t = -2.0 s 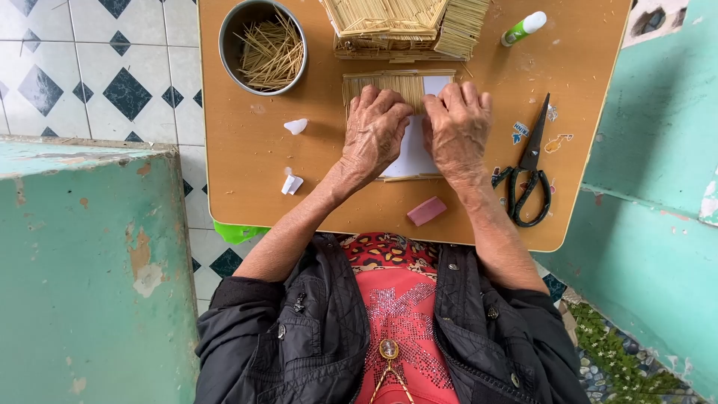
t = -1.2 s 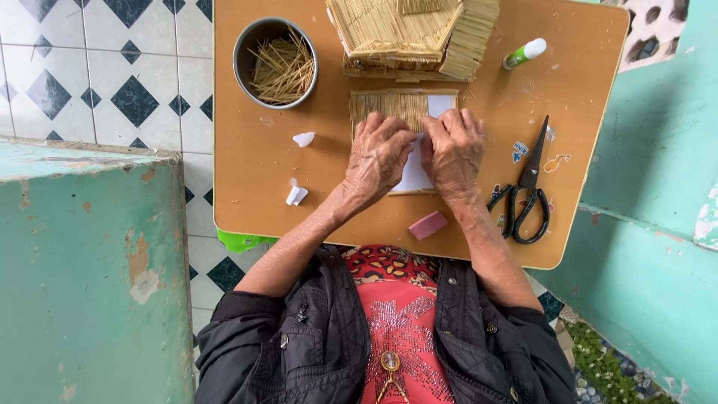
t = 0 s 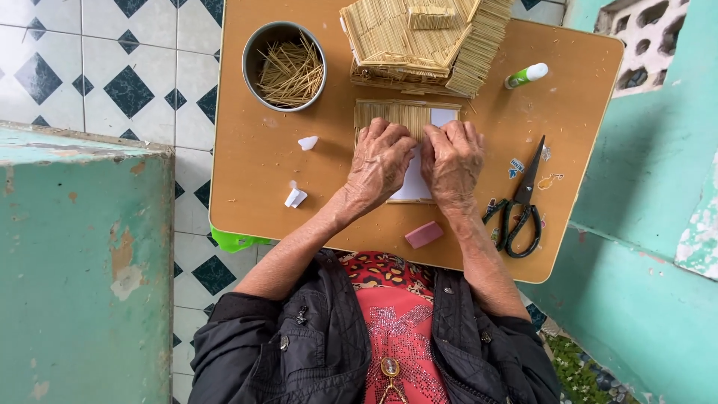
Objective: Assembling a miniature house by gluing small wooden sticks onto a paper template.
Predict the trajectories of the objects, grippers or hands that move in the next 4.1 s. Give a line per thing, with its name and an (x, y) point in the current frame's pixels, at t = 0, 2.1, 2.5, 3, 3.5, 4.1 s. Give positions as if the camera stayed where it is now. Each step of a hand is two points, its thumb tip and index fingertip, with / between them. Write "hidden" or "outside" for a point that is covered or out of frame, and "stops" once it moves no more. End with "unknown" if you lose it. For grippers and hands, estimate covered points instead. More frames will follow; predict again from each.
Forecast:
left hand: (412, 154)/(413, 149) (346, 156)/(354, 136) (283, 67)/(273, 40) (262, 52)/(279, 38) (258, 80)/(273, 65) (265, 63)/(274, 51)
right hand: (430, 132)/(426, 131) (401, 134)/(396, 128) (309, 63)/(311, 65) (282, 66)/(279, 61) (285, 62)/(278, 58) (290, 62)/(283, 66)

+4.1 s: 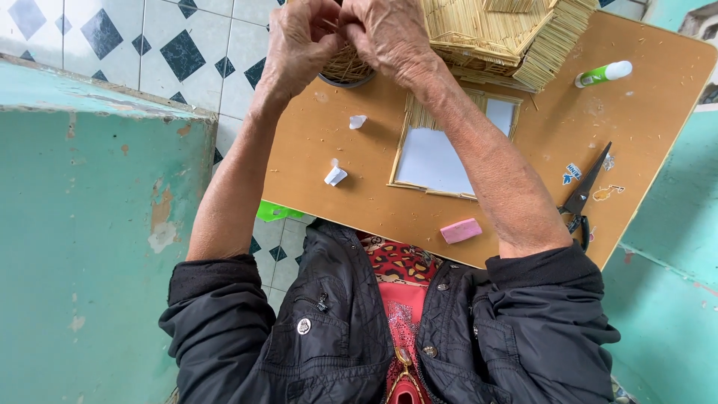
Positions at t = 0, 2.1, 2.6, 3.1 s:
left hand: (335, 34)/(347, 22) (309, 17)/(319, 15) (310, 28)/(323, 27) (316, 28)/(328, 27)
right hand: (358, 36)/(350, 39) (343, 21)/(350, 19) (380, 24)/(359, 19) (365, 27)/(357, 29)

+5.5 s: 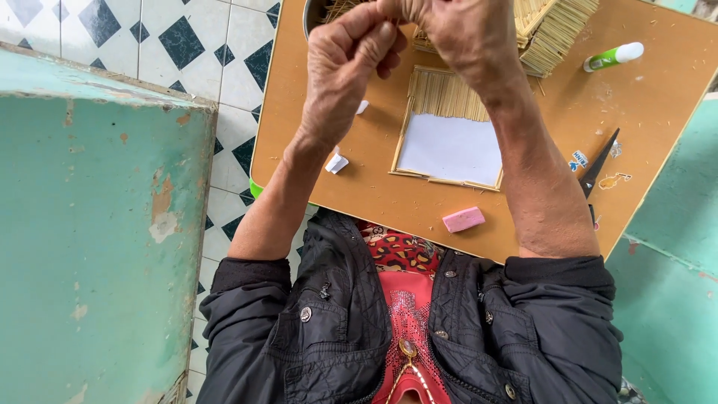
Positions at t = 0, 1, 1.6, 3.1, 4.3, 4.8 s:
small bunch of thin wooden sticks: hidden (573, 116) (552, 125) (518, 104) (514, 95) (522, 102)
left hand: (390, 27)/(407, 20) (541, 105)/(556, 102) (537, 117)/(552, 101) (512, 106)/(515, 106) (499, 98)/(504, 98) (508, 105)/(513, 105)

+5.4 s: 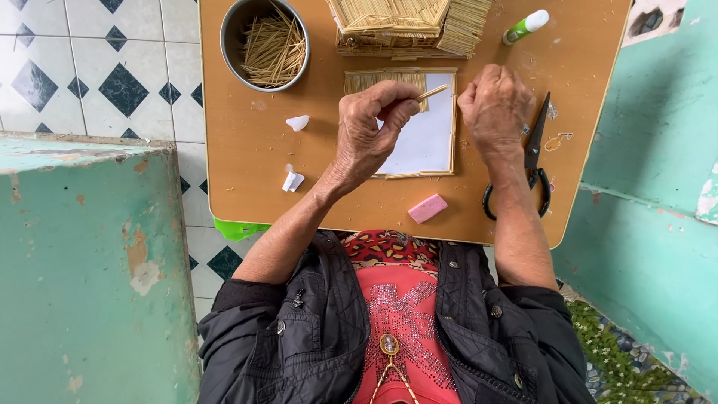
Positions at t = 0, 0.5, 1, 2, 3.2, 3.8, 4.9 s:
pink rectangular block: (427, 209) (427, 209) (427, 209) (427, 209) (423, 209) (493, 145) outside
small bunch of thin wooden sticks: (431, 93) (429, 94) (429, 94) (446, 98) (394, 145) (459, 80) outside
left hand: (418, 100)/(420, 99) (416, 102)/(419, 101) (415, 101)/(419, 100) (447, 106)/(452, 107) (391, 152)/(394, 152) (448, 95)/(451, 100) (488, 23)/(519, 21)
right hand: (475, 82)/(484, 84) (471, 82)/(479, 86) (479, 87)/(485, 89) (448, 96)/(452, 93) (433, 206)/(422, 201) (482, 154)/(501, 139) outside

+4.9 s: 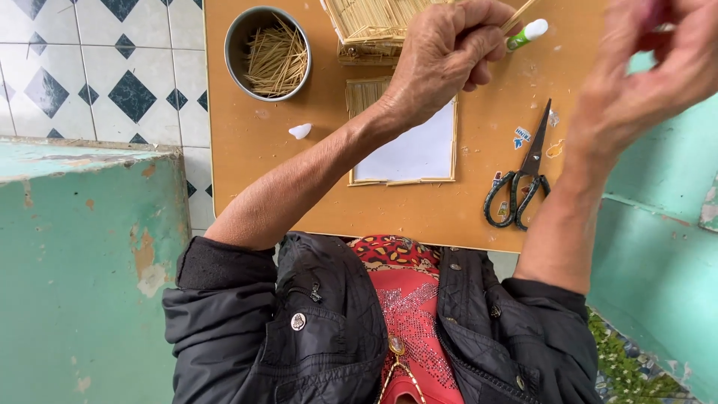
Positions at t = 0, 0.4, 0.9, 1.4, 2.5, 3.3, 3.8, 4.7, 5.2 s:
pink rectangular block: (655, 13) (636, 15) (527, 38) (532, 65) (576, 69) (569, 102) (484, 121) (500, 116) (488, 129)
small bunch of thin wooden sticks: (516, 17) (522, 26) (522, 48) (518, 66) (513, 106) (494, 102) (502, 99) (501, 131) (505, 112)
left hand: (488, 38)/(518, 37) (480, 49)/(516, 37) (490, 69)/(496, 62) (488, 84)/(496, 84) (484, 113)/(487, 113) (467, 117)/(474, 120) (468, 114)/(471, 114) (479, 143)/(484, 144) (475, 132)/(478, 127)
right hand: outside outside/(624, 7) (544, 49)/(543, 31) (508, 66)/(505, 71) (564, 77)/(587, 63) (558, 109)/(575, 102) (503, 118)/(519, 117) (502, 123)/(499, 129) (490, 126)/(502, 118)

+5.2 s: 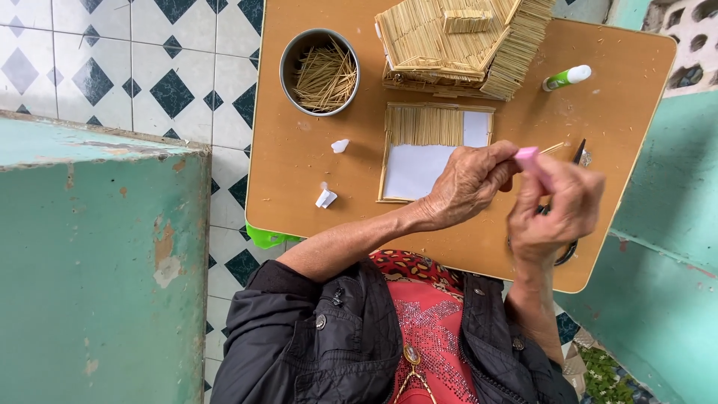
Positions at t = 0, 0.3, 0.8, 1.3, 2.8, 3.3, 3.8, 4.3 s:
pink rectangular block: (533, 165) (567, 161) (547, 146) (617, 149) (468, 245) stops
small bunch of thin wooden sticks: (547, 149) (538, 146) (521, 159) (524, 156) hidden (555, 156) (551, 166) (545, 176)
left hand: (515, 165)/(519, 161) (512, 161)/(520, 166) (512, 164)/(515, 173) (503, 164)/(508, 172) (497, 158)/(509, 143) (523, 155)/(529, 159) (528, 171)/(532, 161) (531, 178)/(535, 172)
right hand: (534, 162)/(546, 155) (563, 165)/(585, 160) (546, 156)/(558, 151) (597, 153)/(613, 146) (524, 128)/(527, 128) (536, 148)/(536, 147) (539, 156)/(540, 161) (540, 169)/(542, 167)

